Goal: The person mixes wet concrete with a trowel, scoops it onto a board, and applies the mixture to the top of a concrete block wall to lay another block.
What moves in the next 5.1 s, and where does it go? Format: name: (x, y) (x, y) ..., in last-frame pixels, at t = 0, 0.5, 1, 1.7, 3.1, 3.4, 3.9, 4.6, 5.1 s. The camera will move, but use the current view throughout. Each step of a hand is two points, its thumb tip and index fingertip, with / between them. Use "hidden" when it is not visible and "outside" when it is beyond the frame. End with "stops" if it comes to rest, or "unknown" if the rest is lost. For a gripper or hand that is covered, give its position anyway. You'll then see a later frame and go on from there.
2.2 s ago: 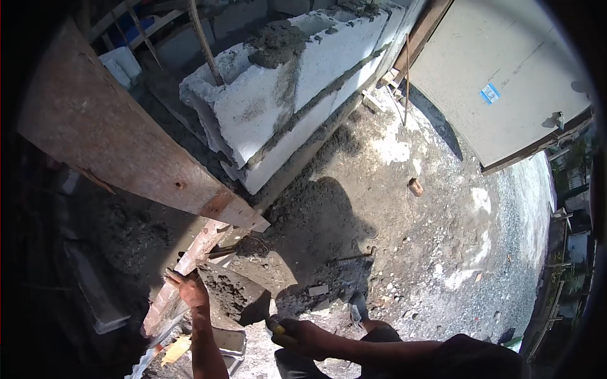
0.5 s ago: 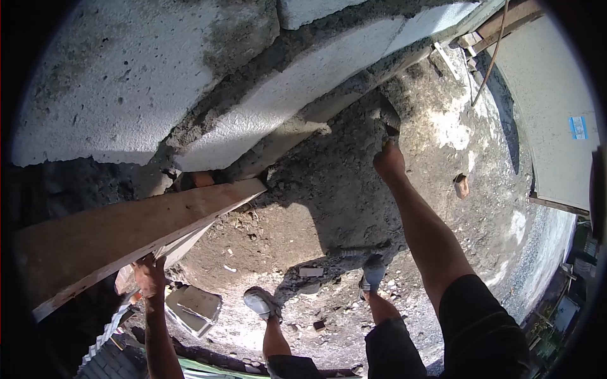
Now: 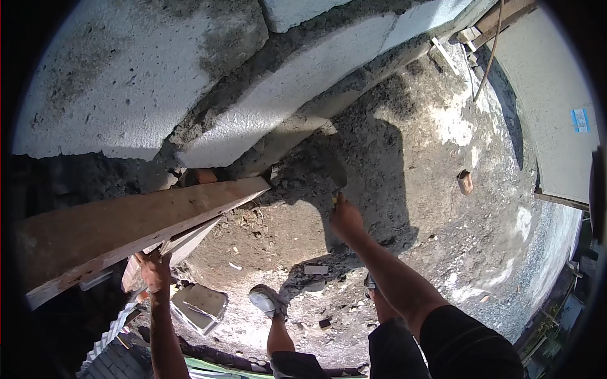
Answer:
pointed trowel with yellow and black handle: (338, 177) (384, 117) (335, 182) (287, 188) (56, 229) (64, 222) (83, 272) (128, 188) (77, 184)
square mortar board: (188, 241) (189, 240) (188, 238) (188, 239) hidden (68, 309) (80, 308) (129, 285) (126, 278)
right hand: (337, 208)/(343, 195) (382, 149)/(385, 142) (328, 211)/(335, 199) (281, 201)/(280, 208) (75, 276)/(84, 274) (72, 255)/(80, 258) (87, 291)/(90, 290) (129, 212)/(134, 204) (79, 198)/(80, 189)

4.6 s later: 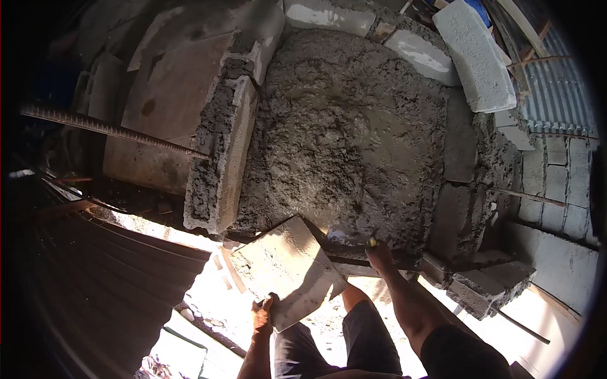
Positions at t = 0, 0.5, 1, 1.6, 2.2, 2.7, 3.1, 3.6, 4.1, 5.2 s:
pointed trowel with yellow and black handle: (371, 223) (334, 149) (354, 138) (355, 152) (388, 117) (420, 107) (361, 122) (348, 132) (359, 104) (407, 226)
square mortar board: (288, 272) (283, 261) (332, 263) (332, 263) (332, 263) (332, 263) (332, 263) (332, 263) (332, 263) (305, 268)
left hand: (269, 297)/(266, 297) (265, 284)/(264, 284) (210, 209)/(177, 201) (213, 174)/(186, 172) (215, 170)/(189, 167) (213, 172)/(187, 169) (215, 171)/(187, 168) (214, 170)/(186, 167) (215, 171)/(186, 170) (294, 280)/(298, 270)
right hand: (366, 245)/(372, 243) (334, 177)/(341, 169) (358, 169)/(362, 163) (368, 174)/(375, 182) (385, 136)/(389, 136) (413, 130)/(415, 131) (379, 153)/(380, 144) (363, 158)/(362, 156) (377, 135)/(377, 127) (412, 238)/(411, 248)

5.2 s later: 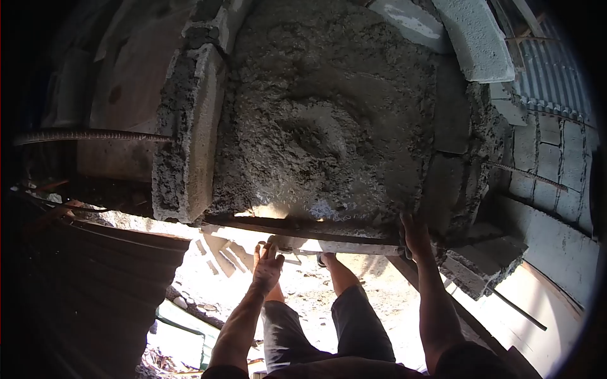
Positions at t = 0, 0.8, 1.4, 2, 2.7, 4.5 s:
pointed trowel with yellow and black handle: (398, 201) (383, 218) (392, 220) (359, 138) (320, 189) (341, 192)
square mortar board: (289, 250) (260, 247) (228, 297) (265, 253) (275, 231) (281, 232)
left hand: (279, 264)/(281, 252) (238, 249)/(235, 239) (194, 288)/(189, 274) (225, 262)/(225, 256) (269, 270)/(271, 264) (219, 233)/(227, 234)
right hand: (404, 215)/(402, 225) (380, 252)/(381, 259) (389, 242)/(386, 252) (360, 158)/(368, 158) (331, 219)/(340, 213) (323, 228)/(328, 229)

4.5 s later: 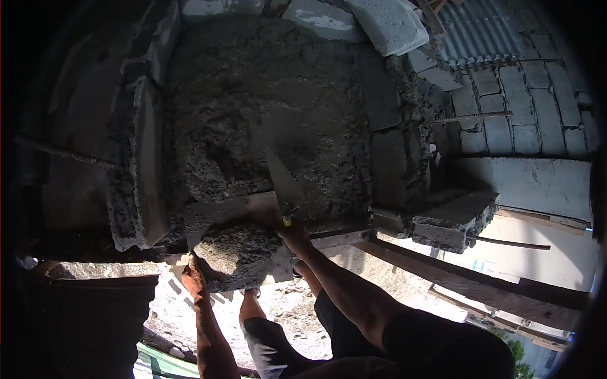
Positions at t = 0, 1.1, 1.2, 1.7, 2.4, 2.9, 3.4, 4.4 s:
pointed trowel with yellow and black handle: (285, 189) (395, 317) (397, 317) (429, 335) (477, 315) (499, 269) (520, 234) (519, 223)
square mortar board: (238, 243) (343, 326) (349, 328) (400, 342) (458, 319) (490, 281) (504, 262) (509, 261)
left hand: (181, 258)/(189, 258) (316, 315)/(294, 320) (327, 318)/(310, 320) (395, 335)/(387, 329) (454, 314)/(449, 308) (493, 285)/(488, 282) (499, 283)/(498, 272) (510, 284)/(507, 276)
right hand: (278, 229)/(284, 229) (369, 337)/(368, 335) (372, 337)/(371, 335) (410, 349)/(407, 348) (463, 327)/(462, 325) (489, 284)/(489, 282) (510, 252)/(509, 249) (511, 239)/(510, 235)

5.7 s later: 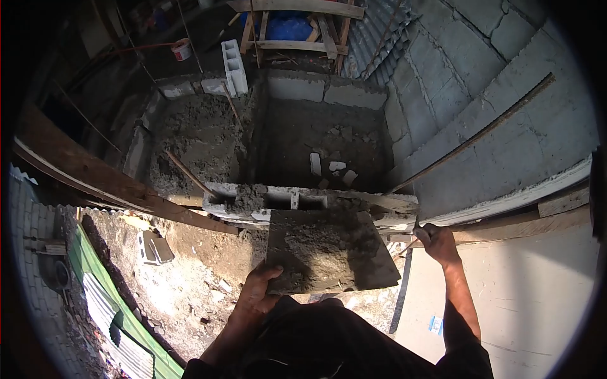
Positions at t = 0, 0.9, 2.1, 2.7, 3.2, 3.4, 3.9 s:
pointed trowel with yellow and black handle: (396, 208) (378, 238) (332, 211) (348, 212) (366, 208) (378, 212) (376, 204)
square mortar board: (327, 252) (327, 248) (316, 248) (310, 247) (301, 243) (308, 242) (299, 246)
left hand: (280, 270)/(288, 257) (280, 267)/(288, 256) (262, 255)/(275, 249) (259, 255)/(272, 248) (259, 250)/(269, 243) (273, 251)/(281, 243) (257, 258)/(265, 247)
right hand: (416, 235)/(422, 232) (411, 255)/(415, 251) (354, 235)/(368, 229) (372, 235)/(384, 233) (385, 234)/(386, 223) (399, 243)/(398, 232) (390, 234)/(392, 230)

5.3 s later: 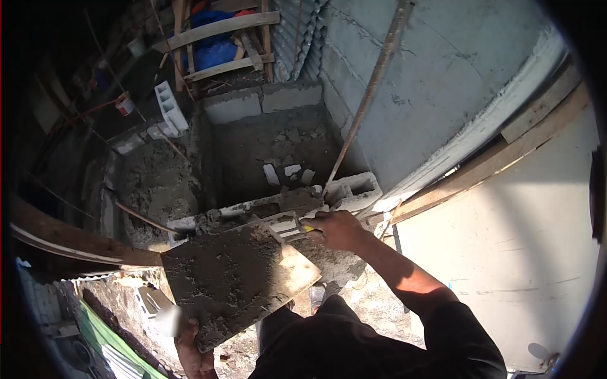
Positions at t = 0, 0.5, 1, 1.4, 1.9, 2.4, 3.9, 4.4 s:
pointed trowel with yellow and black handle: (273, 226) (333, 301) (370, 342) outside outside outside (229, 341) (163, 297)
square mortar board: (237, 281) hidden hidden hidden hidden hidden (128, 334) (124, 280)

